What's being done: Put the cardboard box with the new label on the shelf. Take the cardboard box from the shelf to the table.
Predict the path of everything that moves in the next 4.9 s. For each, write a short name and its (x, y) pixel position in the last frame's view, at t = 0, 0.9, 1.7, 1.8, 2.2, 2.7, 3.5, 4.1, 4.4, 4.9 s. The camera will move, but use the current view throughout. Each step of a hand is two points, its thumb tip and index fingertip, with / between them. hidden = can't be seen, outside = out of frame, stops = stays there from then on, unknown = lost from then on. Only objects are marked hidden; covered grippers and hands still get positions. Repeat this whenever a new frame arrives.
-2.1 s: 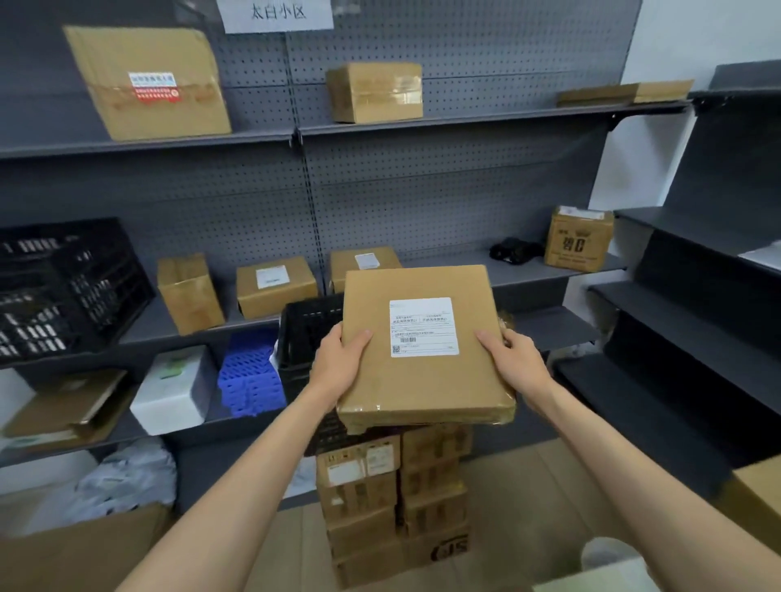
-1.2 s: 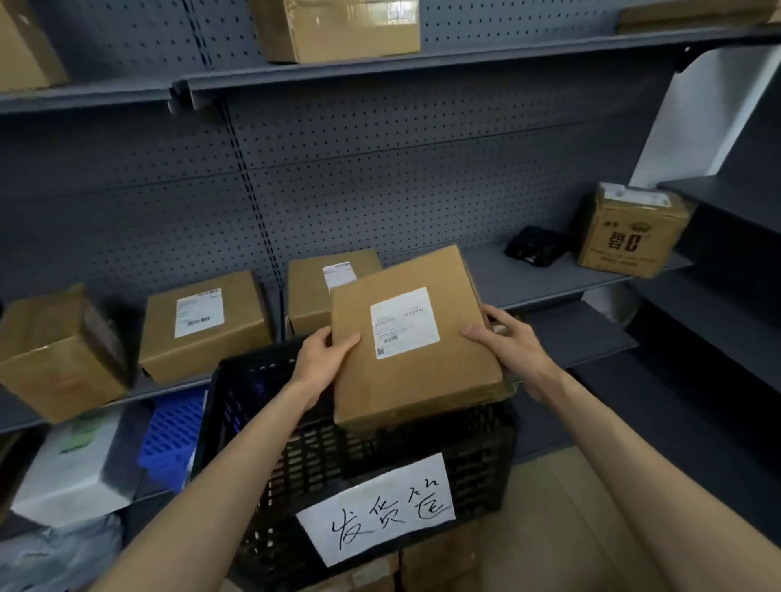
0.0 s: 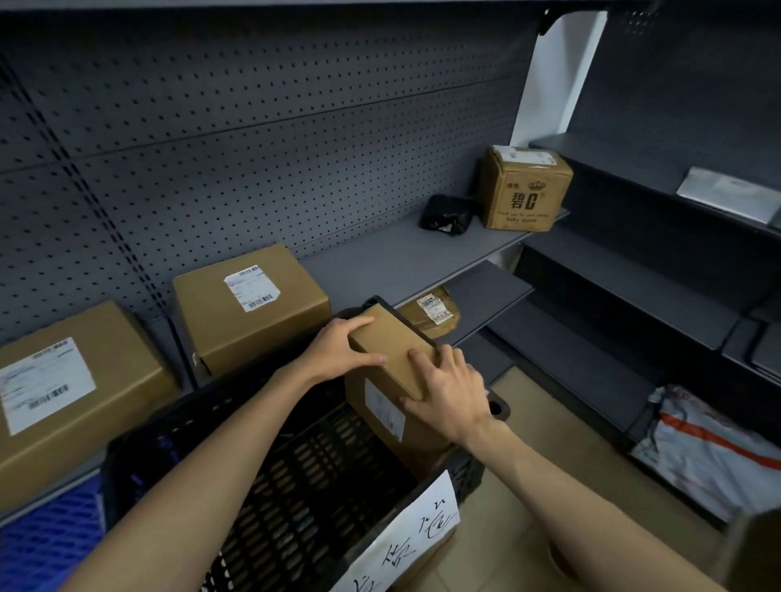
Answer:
left hand: (387, 359)/(372, 318) (386, 365)/(371, 330) (582, 322)/(578, 289) (662, 340)/(656, 304) outside outside outside outside outside outside
right hand: (399, 397)/(413, 350) (398, 399)/(411, 364) (623, 336)/(639, 324) (716, 357)/(735, 344) outside outside outside outside unknown

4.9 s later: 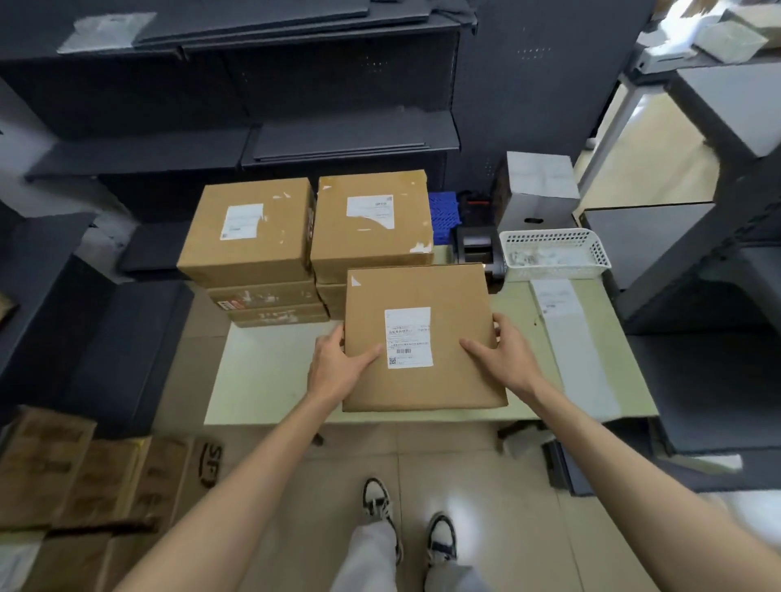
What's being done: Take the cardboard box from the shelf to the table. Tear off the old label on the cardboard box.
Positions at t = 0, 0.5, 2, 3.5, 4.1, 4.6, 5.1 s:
left hand: (386, 345)/(365, 331) (390, 348)/(371, 341) (395, 383)/(373, 342) stops
right hand: (461, 339)/(484, 320) (454, 343)/(477, 329) (415, 385)/(424, 374) (407, 363)/(416, 366) stops

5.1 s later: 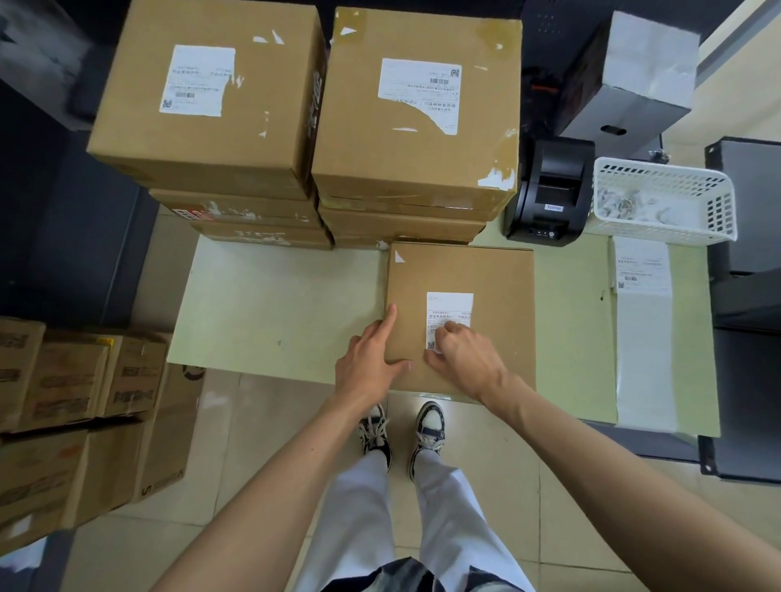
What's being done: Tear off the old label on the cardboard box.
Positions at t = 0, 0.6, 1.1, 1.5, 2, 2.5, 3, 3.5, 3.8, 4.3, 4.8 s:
right hand: (431, 343)/(444, 340) (437, 344)/(447, 346) (436, 346)/(436, 346) (441, 338)/(451, 342) (435, 341)/(443, 344) (434, 345)/(436, 356) (423, 353)/(436, 349) (438, 347)/(442, 353) (446, 335)/(451, 344) (443, 339)/(447, 346) (463, 326)/(469, 334)

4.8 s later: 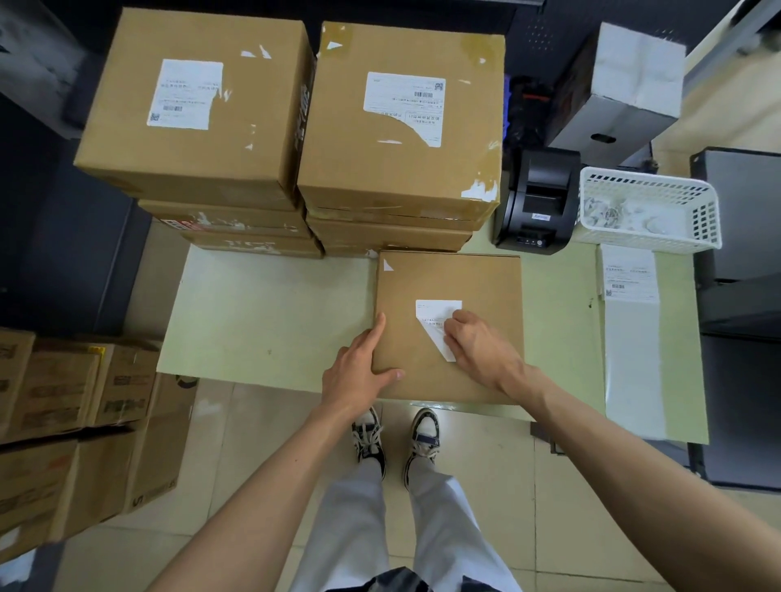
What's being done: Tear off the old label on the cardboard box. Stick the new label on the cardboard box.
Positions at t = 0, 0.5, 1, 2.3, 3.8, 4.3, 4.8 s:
old narrow white shipping label: (437, 323) (443, 323) (474, 293) (553, 276) (622, 240) (676, 221) (653, 204)
left hand: (404, 369)/(380, 310) (405, 370)/(381, 309) (404, 370)/(380, 309) (552, 294)/(555, 297) (629, 238)/(634, 232) (679, 220)/(666, 223) (658, 195)/(646, 190)
right hand: (451, 335)/(457, 343) (464, 324)/(471, 331) (506, 287)/(508, 292) (560, 291)/(562, 259) (629, 243)/(618, 259) (678, 222)/(676, 224) (684, 203)/(668, 205)

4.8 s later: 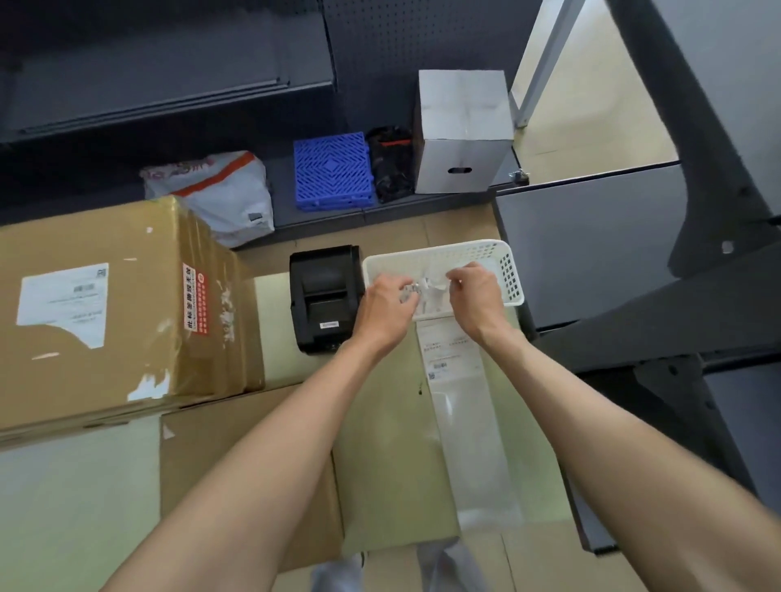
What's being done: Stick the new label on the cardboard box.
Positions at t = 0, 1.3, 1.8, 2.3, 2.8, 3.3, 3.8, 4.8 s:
new square white shipping label: (449, 354) (449, 354) (449, 353) (449, 351) (450, 350) (450, 363) (411, 349) (367, 332)
left hand: (415, 288)/(412, 278) (424, 398)/(420, 398) (466, 389)/(459, 380) (468, 386)/(462, 386) (471, 381)/(467, 384) (451, 368)/(448, 375) (380, 329)/(379, 336) (372, 368)/(369, 373)
right hand: (455, 279)/(449, 281) (469, 388)/(473, 389) (469, 396)/(471, 394) (470, 390)/(465, 385) (475, 389)/(469, 386) (480, 388)/(478, 394) (487, 383)/(483, 388) (415, 350)/(420, 364)

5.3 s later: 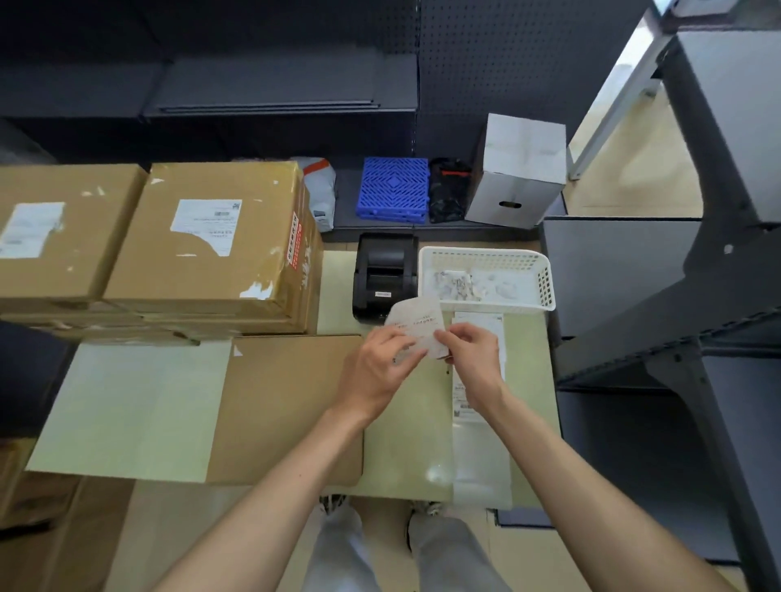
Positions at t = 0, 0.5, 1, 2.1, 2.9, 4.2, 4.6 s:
new square white shipping label: (417, 326) (361, 344) (284, 386) (279, 404) stops
left hand: (422, 346)/(415, 342) (330, 348)/(332, 351) (255, 382)/(258, 385) (260, 401)/(254, 410) (252, 410)/(271, 376) (257, 457)/(276, 424) (239, 465)/(261, 434)
right hand: (436, 332)/(437, 338) (388, 347)/(389, 350) (312, 390)/(315, 388) (311, 402)/(314, 409) (308, 409)/(312, 382) (291, 463)/(291, 428) (326, 474)/(321, 436)

